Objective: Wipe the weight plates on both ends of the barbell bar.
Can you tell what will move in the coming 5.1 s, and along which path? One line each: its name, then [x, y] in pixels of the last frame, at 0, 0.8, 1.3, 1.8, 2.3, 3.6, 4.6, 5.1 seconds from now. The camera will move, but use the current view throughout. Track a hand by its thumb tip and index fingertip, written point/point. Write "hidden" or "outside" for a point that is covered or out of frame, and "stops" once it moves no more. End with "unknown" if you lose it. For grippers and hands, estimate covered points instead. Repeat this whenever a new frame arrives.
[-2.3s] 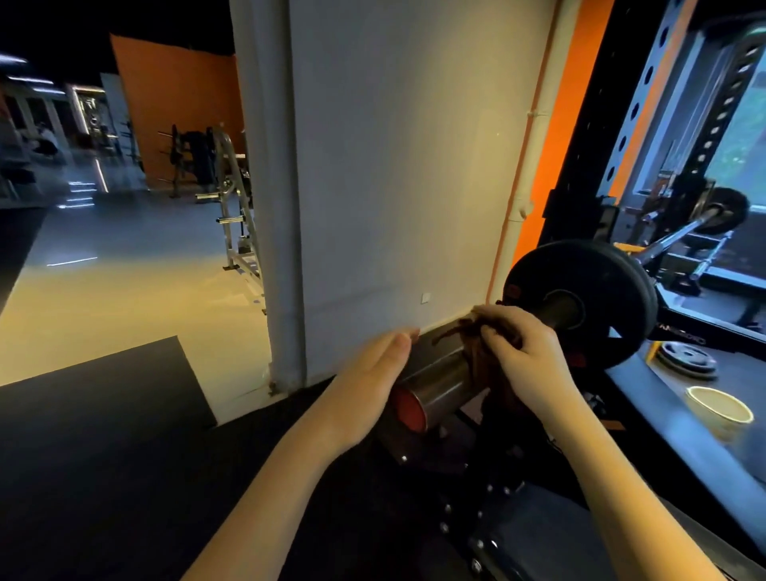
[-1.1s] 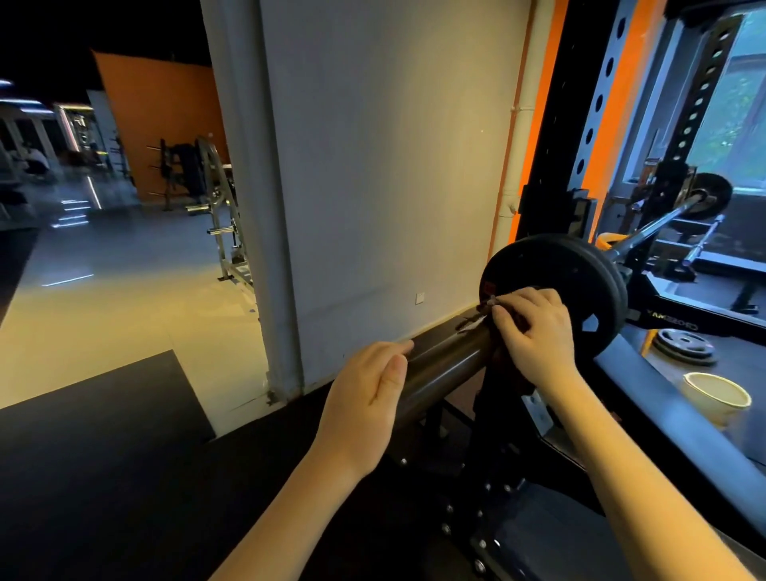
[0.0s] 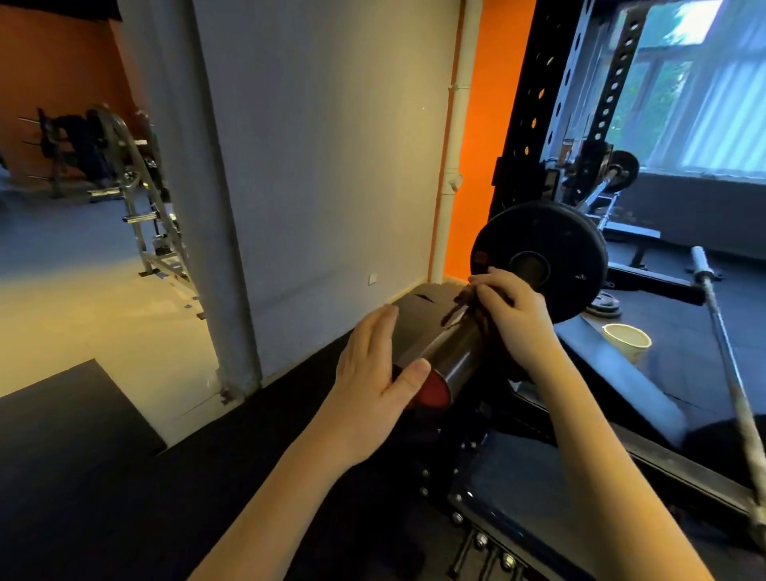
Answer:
dark reddish-brown cloth: [473, 309] [398, 367] [352, 301] [370, 250] [381, 233] [499, 211] [587, 207] [584, 206]
black barbell loaded with weight plates: [579, 210] [579, 210] [579, 210] [579, 210] [579, 210] [579, 210] [579, 210] [595, 200]
left hand: [427, 358]/[400, 298] [312, 348]/[333, 319] [290, 270]/[314, 266] [326, 227]/[345, 230] [367, 201]/[374, 208] [516, 190]/[532, 186] [576, 212]/[597, 204] [587, 203]/[608, 206]
right hand: [479, 284]/[462, 280] [408, 337]/[406, 340] [370, 271]/[365, 277] [386, 233]/[377, 233] [392, 219]/[394, 223] [510, 196]/[515, 200] [593, 197]/[593, 211] [592, 200]/[594, 209]

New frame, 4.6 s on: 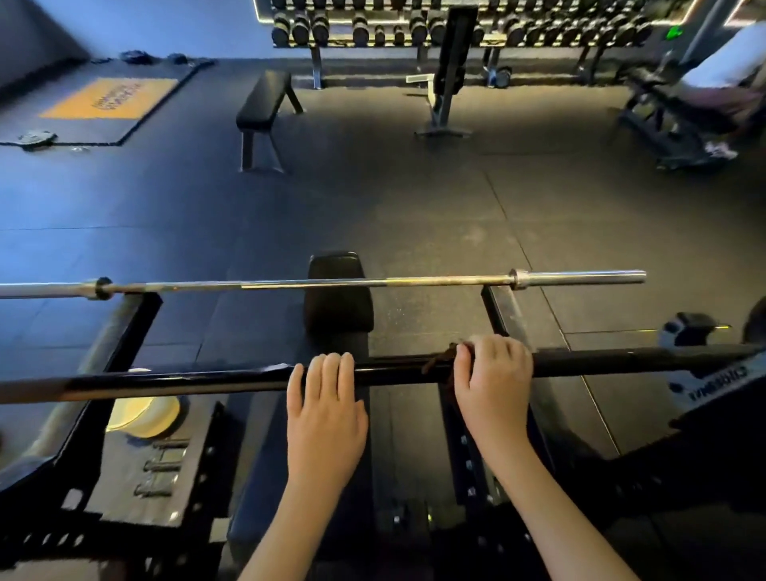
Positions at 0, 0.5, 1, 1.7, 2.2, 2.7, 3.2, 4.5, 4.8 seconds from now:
dark reddish-brown cloth: [451, 364] [451, 369] [480, 379] [504, 357] [504, 363] [522, 375] [540, 367] [586, 296] [560, 352]
left hand: [355, 411]/[341, 363] [416, 370]/[413, 332] [434, 371]/[422, 369] [460, 387]/[449, 359] [465, 370]/[449, 369] [467, 370]/[451, 367] [475, 372]/[468, 365] [505, 370]/[489, 365] [504, 372]/[487, 365]
right hand: [465, 347]/[469, 350] [457, 352]/[458, 350] [481, 349]/[474, 348] [515, 346]/[507, 348] [515, 342]/[508, 353] [521, 345]/[515, 345] [533, 355]/[532, 353] [587, 258]/[594, 264] [547, 357]/[541, 340]

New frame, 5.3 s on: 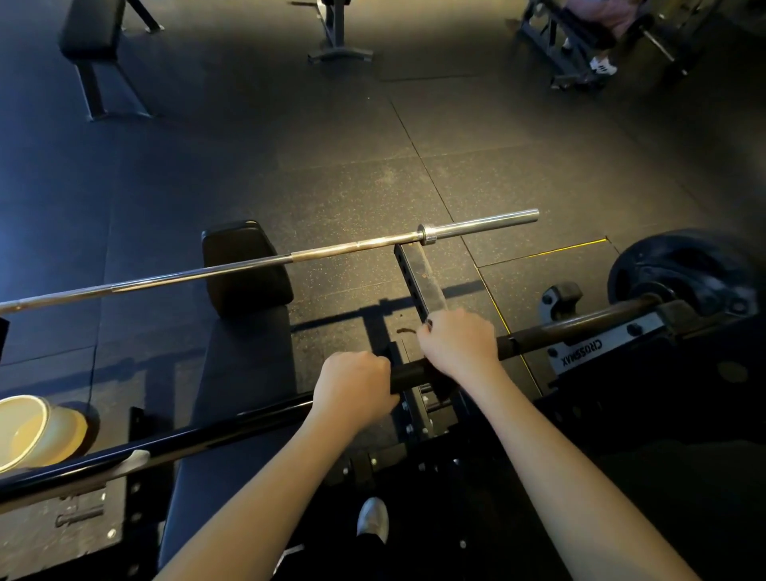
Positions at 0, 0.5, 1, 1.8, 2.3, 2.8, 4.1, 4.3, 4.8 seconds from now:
dark reddish-brown cloth: [433, 353] [439, 352] [436, 348] [511, 318] [438, 344] [433, 347] [489, 331] [437, 354] [481, 334]
left hand: [400, 377]/[386, 371] [400, 379]/[387, 374] [399, 379]/[389, 373] [401, 378]/[390, 369] [400, 379]/[388, 372] [401, 378]/[387, 372] [400, 377]/[388, 372] [399, 376]/[385, 374] [381, 390]/[370, 383]
right hand: [419, 314]/[427, 333] [430, 315]/[437, 337] [435, 340]/[433, 345] [501, 332]/[493, 320] [430, 355]/[427, 350] [430, 333]/[434, 339] [477, 327]/[482, 320] [430, 354]/[429, 345] [472, 339]/[480, 331]

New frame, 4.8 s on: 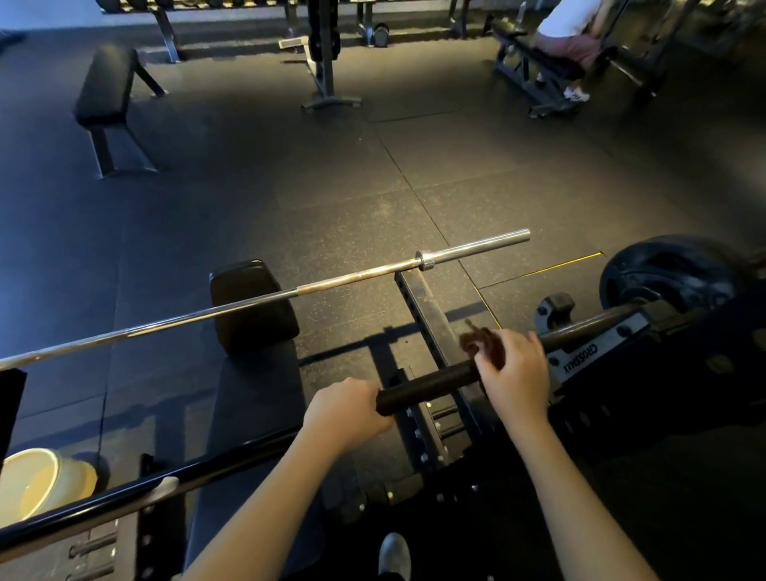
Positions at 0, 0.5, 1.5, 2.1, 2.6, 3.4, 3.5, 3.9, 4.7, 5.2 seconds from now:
dark reddish-brown cloth: [482, 347] [491, 336] [449, 371] [469, 354] [451, 360] [480, 354] [445, 377] [446, 382] [441, 370] [483, 368]
black barbell loaded with weight plates: [168, 482] [168, 483] [173, 485] [171, 482] [178, 480] [188, 474] [191, 475] [195, 474] [188, 475] [197, 475]
left hand: [392, 407]/[381, 402] [391, 403]/[382, 395] [406, 399]/[394, 392] [407, 413]/[397, 392] [399, 400]/[388, 395] [395, 384]/[389, 385] [393, 386]/[387, 386] [410, 422]/[401, 418] [392, 416]/[386, 414] [404, 424]/[400, 424]
right hand: [475, 353]/[481, 344] [466, 354]/[480, 337] [443, 365]/[444, 362] [453, 356]/[457, 354] [443, 359]/[449, 359] [462, 344]/[477, 339] [433, 373]/[449, 361] [443, 374]/[447, 362] [434, 361]/[444, 355] [475, 357]/[480, 349]

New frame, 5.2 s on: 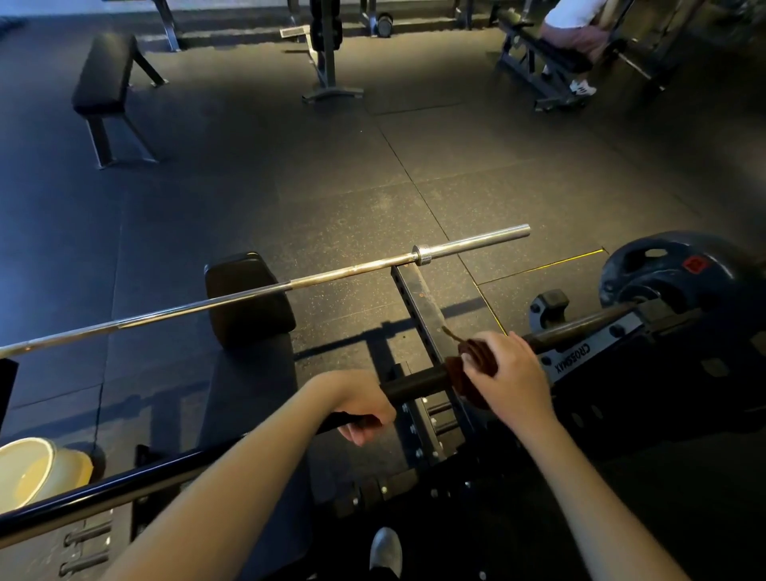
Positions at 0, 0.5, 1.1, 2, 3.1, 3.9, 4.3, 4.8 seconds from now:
dark reddish-brown cloth: [470, 367] [474, 361] [469, 362] [415, 386] [402, 377] [309, 431] [210, 461] [105, 503]
black barbell loaded with weight plates: [174, 471] [165, 472] [152, 478] [151, 477] [126, 480] stops
left hand: [387, 423]/[384, 422] [390, 390]/[380, 387] [394, 406]/[385, 385] [374, 418]/[365, 411] [289, 397]/[290, 363] [97, 469]/[103, 434] [25, 486]/[39, 452] outside
right hand: [463, 355]/[468, 347] [466, 347]/[474, 341] [460, 354]/[467, 344] [410, 376]/[418, 369] [391, 371]/[401, 371] [292, 450]/[305, 404] [197, 491]/[202, 440] [87, 513]/[76, 443]

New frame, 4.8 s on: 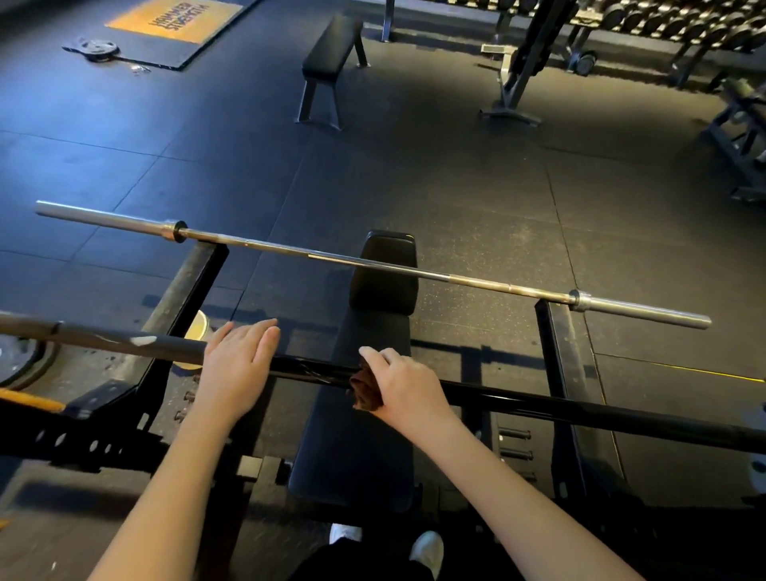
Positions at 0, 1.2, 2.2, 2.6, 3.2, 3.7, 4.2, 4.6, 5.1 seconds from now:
dark reddish-brown cloth: [366, 387] [371, 382] [354, 375] [414, 392] [387, 394] [293, 373] [279, 370] [319, 379] [275, 369]
left hand: [271, 327]/[274, 322] [276, 332]/[281, 341] [280, 336]/[285, 339] [291, 352]/[288, 338] [257, 354]/[243, 321] [227, 347]/[228, 319] [201, 368]/[219, 317] [208, 370]/[220, 318] [208, 369]/[220, 318]
right hand: [354, 388]/[360, 334] [358, 393]/[370, 356] [338, 390]/[355, 353] [397, 405]/[409, 367] [378, 407]/[389, 352] [277, 381]/[288, 357] [278, 383]/[281, 350] [313, 384]/[311, 347] [257, 377]/[253, 347]

